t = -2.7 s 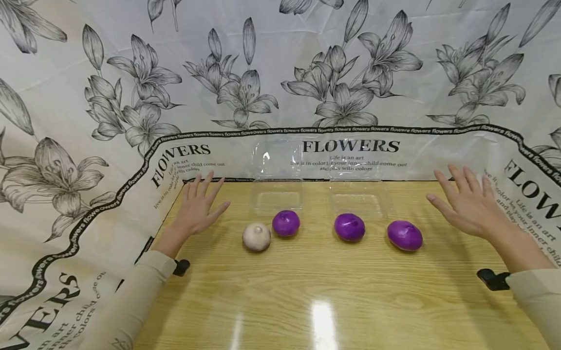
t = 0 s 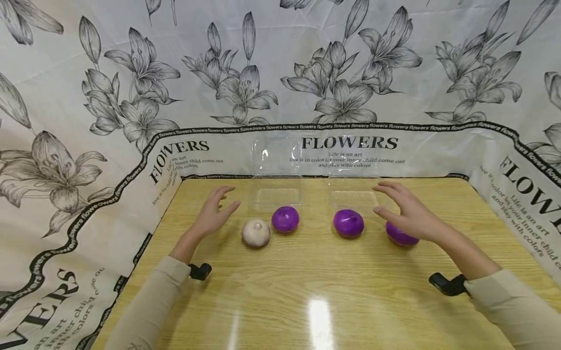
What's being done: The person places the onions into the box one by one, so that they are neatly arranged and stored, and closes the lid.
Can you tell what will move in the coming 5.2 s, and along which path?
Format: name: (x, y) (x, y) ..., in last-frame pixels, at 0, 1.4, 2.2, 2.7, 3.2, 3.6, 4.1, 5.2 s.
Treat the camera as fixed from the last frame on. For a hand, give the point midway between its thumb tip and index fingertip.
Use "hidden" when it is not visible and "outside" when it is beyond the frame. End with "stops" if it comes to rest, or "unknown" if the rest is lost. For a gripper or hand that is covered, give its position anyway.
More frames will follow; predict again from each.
left hand: (246, 194) (253, 195) (255, 192) (255, 192) (255, 194) (257, 195) stops
right hand: (380, 199) (337, 207) (318, 210) (309, 213) (302, 217) (298, 217) stops

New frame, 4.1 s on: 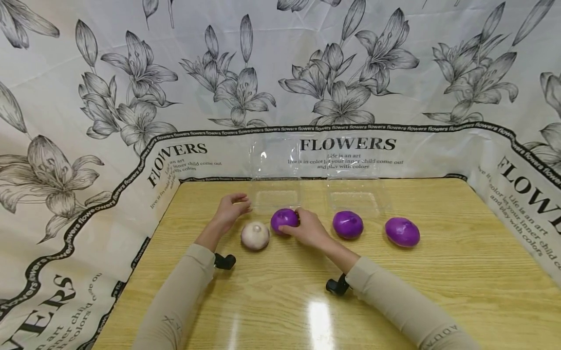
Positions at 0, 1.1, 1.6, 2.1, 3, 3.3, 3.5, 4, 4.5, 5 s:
purple onion: (284, 222) (284, 223) (284, 223) (286, 225) (283, 217) (284, 212) (285, 209) (284, 203) (282, 197) (278, 194)
right hand: (294, 221) (295, 220) (293, 221) (294, 224) (292, 215) (293, 210) (293, 206) (292, 199) (290, 195) (286, 192)

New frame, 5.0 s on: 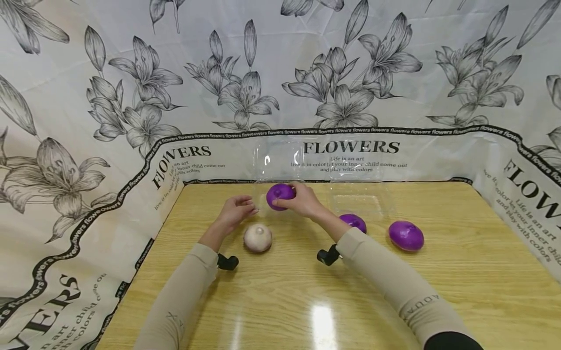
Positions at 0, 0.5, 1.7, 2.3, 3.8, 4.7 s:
purple onion: (280, 196) (278, 197) (273, 194) (272, 194) (269, 200) (268, 201)
right hand: (289, 194) (287, 194) (280, 191) (280, 191) (276, 198) (276, 202)

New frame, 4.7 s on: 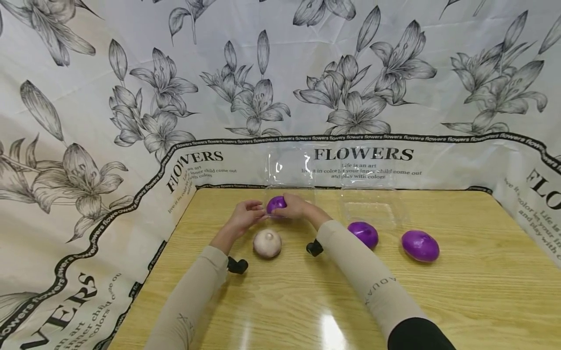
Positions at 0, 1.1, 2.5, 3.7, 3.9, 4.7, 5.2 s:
right hand: (286, 207) (300, 204) (292, 228) (276, 241) (275, 240) (274, 244) (281, 241)

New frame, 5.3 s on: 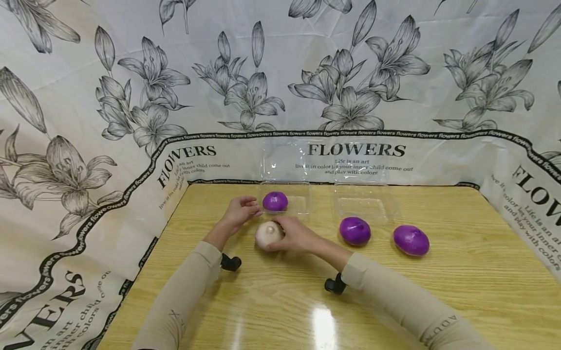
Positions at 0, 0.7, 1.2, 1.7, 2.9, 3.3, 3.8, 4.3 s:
white onion with purple base: (269, 236) (282, 229) (291, 218) (295, 208) (300, 195) stops
right hand: (276, 236) (288, 229) (299, 219) (302, 210) (307, 197) (306, 196) (304, 198) (304, 201)

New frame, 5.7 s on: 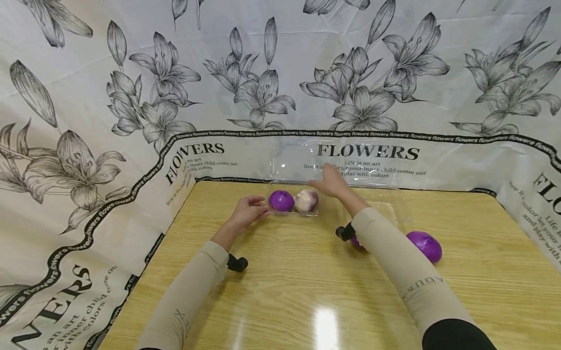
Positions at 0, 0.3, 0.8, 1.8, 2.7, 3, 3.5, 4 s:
clear plastic box lid: (295, 158) (295, 158) (296, 158) (296, 163) (295, 172) (295, 177) (294, 187) (294, 193)
right hand: (324, 174) (327, 166) (326, 163) (328, 165) (330, 171) (328, 177) (328, 186) (329, 191)

